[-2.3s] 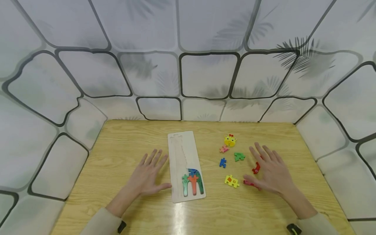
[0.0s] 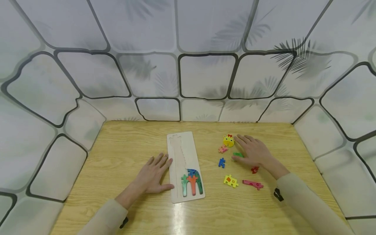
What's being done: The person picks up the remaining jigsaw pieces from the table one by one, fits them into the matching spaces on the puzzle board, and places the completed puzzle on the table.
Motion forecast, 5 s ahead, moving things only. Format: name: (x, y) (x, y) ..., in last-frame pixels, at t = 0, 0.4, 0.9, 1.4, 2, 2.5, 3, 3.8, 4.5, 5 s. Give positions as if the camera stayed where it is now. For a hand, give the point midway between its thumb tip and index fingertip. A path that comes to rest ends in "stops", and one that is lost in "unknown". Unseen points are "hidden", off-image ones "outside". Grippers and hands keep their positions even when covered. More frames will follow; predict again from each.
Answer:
yellow giraffe head piece: (229, 141) (229, 141) (229, 141) (229, 141) (229, 141) (229, 141) (230, 141) (231, 141) (226, 141) (219, 141)
right hand: (233, 146) (232, 145) (231, 143) (229, 141) (229, 140) (229, 141) (231, 141) (232, 141) (227, 141) (220, 142)

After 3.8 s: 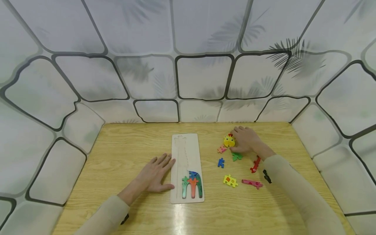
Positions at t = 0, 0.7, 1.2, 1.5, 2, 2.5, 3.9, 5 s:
yellow giraffe head piece: (229, 141) (224, 141) (218, 142) (213, 143) (206, 144) (201, 145) (188, 146) (184, 144)
right hand: (230, 141) (225, 141) (218, 142) (214, 142) (207, 143) (202, 143) (189, 146) (185, 143)

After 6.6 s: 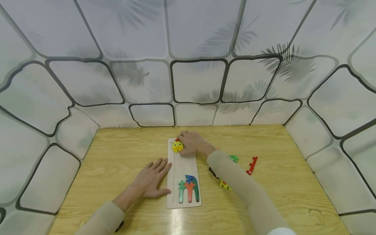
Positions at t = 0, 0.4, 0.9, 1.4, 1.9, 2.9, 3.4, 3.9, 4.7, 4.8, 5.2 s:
right hand: (178, 145) (177, 145) (177, 145) (177, 145) (177, 145) (179, 143) (184, 143) (192, 142) (201, 143) (202, 144) (207, 146)

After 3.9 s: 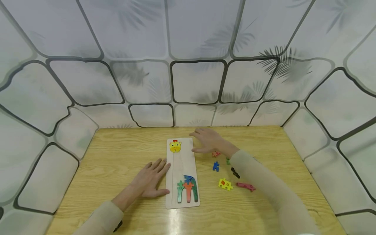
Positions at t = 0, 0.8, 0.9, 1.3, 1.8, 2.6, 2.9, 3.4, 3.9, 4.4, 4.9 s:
right hand: (191, 142) (200, 143) (201, 144) (205, 146) (209, 150) (214, 158) (214, 161) (216, 164) stops

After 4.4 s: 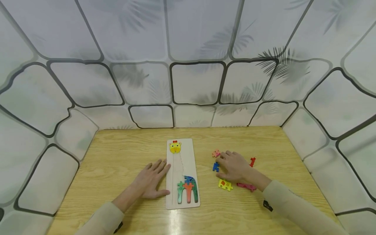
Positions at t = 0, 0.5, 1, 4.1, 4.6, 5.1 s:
small blue jigsaw piece: (216, 167) (216, 167) (216, 167) (206, 166) (201, 165) (195, 165)
right hand: (216, 167) (216, 167) (216, 167) (206, 166) (201, 165) (195, 164)

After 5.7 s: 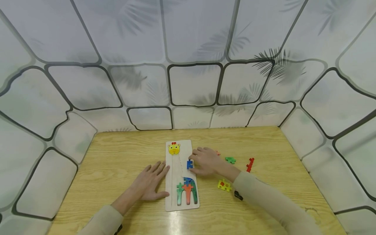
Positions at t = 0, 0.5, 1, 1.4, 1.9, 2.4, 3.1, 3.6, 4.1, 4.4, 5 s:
small blue jigsaw piece: (190, 164) (186, 163) (182, 162) (181, 161) (179, 160) (178, 160) (176, 159) stops
right hand: (189, 164) (185, 163) (182, 162) (180, 161) (178, 160) (177, 159) (175, 159) stops

